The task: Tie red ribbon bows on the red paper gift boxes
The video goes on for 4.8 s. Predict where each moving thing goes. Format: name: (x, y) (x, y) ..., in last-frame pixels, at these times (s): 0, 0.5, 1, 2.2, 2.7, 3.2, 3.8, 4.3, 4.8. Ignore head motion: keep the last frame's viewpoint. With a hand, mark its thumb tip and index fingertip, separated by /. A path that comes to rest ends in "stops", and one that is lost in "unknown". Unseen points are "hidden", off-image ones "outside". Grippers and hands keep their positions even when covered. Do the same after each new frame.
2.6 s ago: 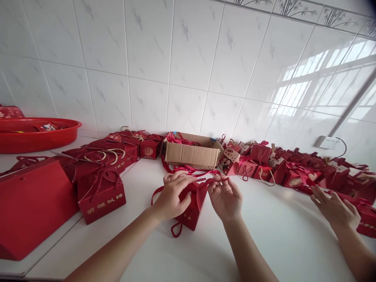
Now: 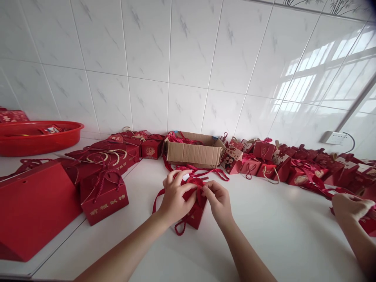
small red gift box with cord handle: (194, 208) (191, 200) (195, 198) (189, 205) (185, 211) (187, 202) (190, 200) (193, 199) (191, 206)
red satin ribbon: (199, 184) (189, 177) (195, 163) (177, 178) (181, 157) (198, 172) (202, 167) (205, 171) (209, 188)
left hand: (194, 190)/(198, 190) (182, 178)/(184, 180) (177, 134)/(181, 132) (163, 174)/(166, 171) (185, 132)/(184, 141) (195, 131)/(192, 137) (184, 118)/(183, 127) (188, 121)/(190, 129) (202, 183)/(197, 188)
right hand: (204, 186)/(204, 194) (190, 197)/(200, 174) (191, 195)/(202, 172) (188, 215)/(182, 215) (207, 141)/(201, 149) (213, 129)/(207, 142) (213, 132)/(204, 141) (226, 128)/(216, 135) (199, 176)/(196, 168)

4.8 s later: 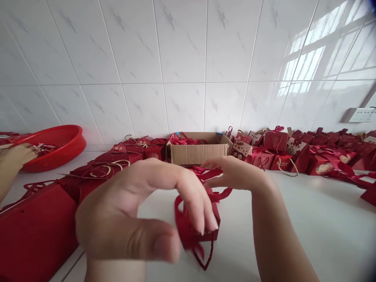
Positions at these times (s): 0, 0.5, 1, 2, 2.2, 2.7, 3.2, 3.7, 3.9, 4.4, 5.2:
red satin ribbon: (219, 195) (192, 188) (201, 182) (207, 173) (207, 173) (210, 172) (205, 179) (189, 180) stops
left hand: (203, 223)/(199, 220) (200, 174)/(194, 184) (198, 188)/(191, 188) (189, 170)/(196, 163) (188, 171)/(192, 171) (193, 161)/(195, 163) (185, 183)/(181, 182) (182, 185)/(183, 190) (181, 187)/(185, 189) (175, 183)/(182, 180) (178, 187)/(184, 181)
right hand: (206, 183)/(202, 173) (199, 189)/(200, 193) (206, 185)/(204, 186) (214, 163)/(203, 155) (218, 161)/(206, 154) (222, 155)/(209, 147) (218, 164)/(208, 158) (199, 211)/(192, 206) (199, 212)/(192, 208) (200, 213)/(188, 208) (203, 213)/(190, 208)

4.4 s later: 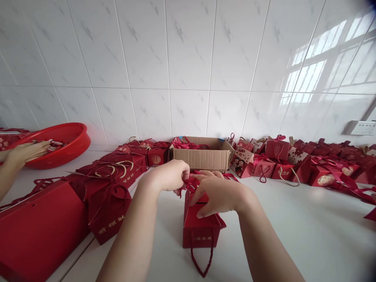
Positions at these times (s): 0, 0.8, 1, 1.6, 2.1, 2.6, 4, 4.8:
red satin ribbon: (190, 184) (192, 185) (193, 185) (192, 182) (193, 182) (194, 181) (202, 181) (202, 174)
left hand: (178, 186)/(185, 184) (181, 190)/(187, 185) (182, 191)/(187, 186) (185, 195)/(192, 180) (183, 196)/(193, 183) (194, 186)/(191, 181) unknown
right hand: (202, 217)/(189, 212) (204, 217)/(192, 212) (203, 215)/(193, 212) (192, 208)/(193, 207) (192, 205)/(193, 204) (201, 192)/(199, 195) (221, 157)/(219, 162) (215, 169)/(210, 169)

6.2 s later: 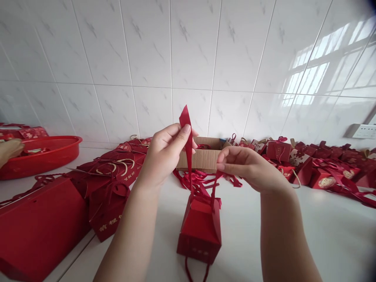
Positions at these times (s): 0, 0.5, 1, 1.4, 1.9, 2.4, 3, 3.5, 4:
small red gift box with cord handle: (200, 230) (201, 233) (202, 221) (204, 220) (204, 220) (204, 220) (204, 220) (203, 219) hidden
red satin ribbon: (190, 161) (191, 163) (194, 162) (211, 165) (216, 167) (216, 166) (207, 162) (206, 159) (202, 159)
left hand: (192, 126)/(198, 137) (195, 127)/(202, 138) (199, 129)/(203, 134) (221, 141)/(213, 145) (229, 147)/(220, 151) (227, 146)/(218, 147) (216, 141)/(211, 143) (213, 141)/(206, 141) (210, 136)/(204, 137)
right hand: (218, 167)/(221, 168) (236, 159)/(228, 153) (239, 137)/(234, 145) (233, 136)/(228, 138) (226, 135)/(222, 138) (228, 137)/(219, 139) (221, 162)/(211, 155) (211, 217)/(206, 199) unknown

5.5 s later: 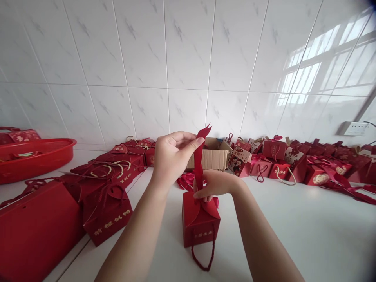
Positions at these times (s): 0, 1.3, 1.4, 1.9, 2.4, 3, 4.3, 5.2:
red satin ribbon: (199, 166) (197, 168) (198, 166) (201, 164) (204, 162) (203, 167) (206, 165) (209, 165)
left hand: (207, 140)/(201, 141) (209, 142)/(204, 143) (207, 140)/(202, 141) (207, 138)/(200, 137) (209, 140)/(199, 140) (201, 135)/(191, 135) (208, 147)/(206, 138) (207, 158)/(207, 148)
right hand: (198, 200)/(201, 198) (198, 204)/(203, 202) (199, 195)/(205, 195) (200, 152)/(200, 153) (206, 144)/(203, 150) (213, 141)/(209, 146) (211, 144)/(208, 151) (217, 147)/(215, 156)

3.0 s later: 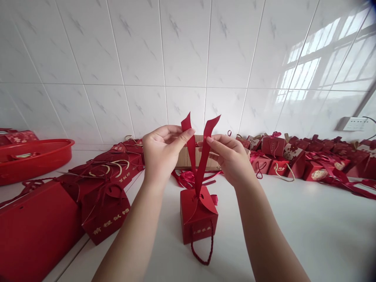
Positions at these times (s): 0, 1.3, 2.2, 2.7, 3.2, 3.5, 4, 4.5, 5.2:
small red gift box with cord handle: (198, 215) (198, 215) (198, 215) (198, 215) (199, 219) (199, 217) (199, 221) (206, 204) (204, 210)
red satin ribbon: (199, 164) (203, 162) (206, 163) (201, 166) (199, 168) (199, 197) (197, 196) (205, 186) (203, 194)
left hand: (196, 132)/(187, 133) (205, 145)/(202, 136) (204, 155)/(204, 146) (202, 146)/(204, 143) (174, 157)/(181, 148) (134, 205)/(153, 198) (189, 201)/(182, 203) (200, 189)/(188, 196) (201, 196)/(189, 196)
right hand: (209, 138)/(206, 143) (207, 141)/(204, 148) (213, 144)/(212, 153) (213, 157)/(204, 157) (228, 155)/(229, 160) (248, 195)/(248, 202) (208, 190)/(215, 197) (213, 185)/(221, 196) (210, 193)/(223, 200)

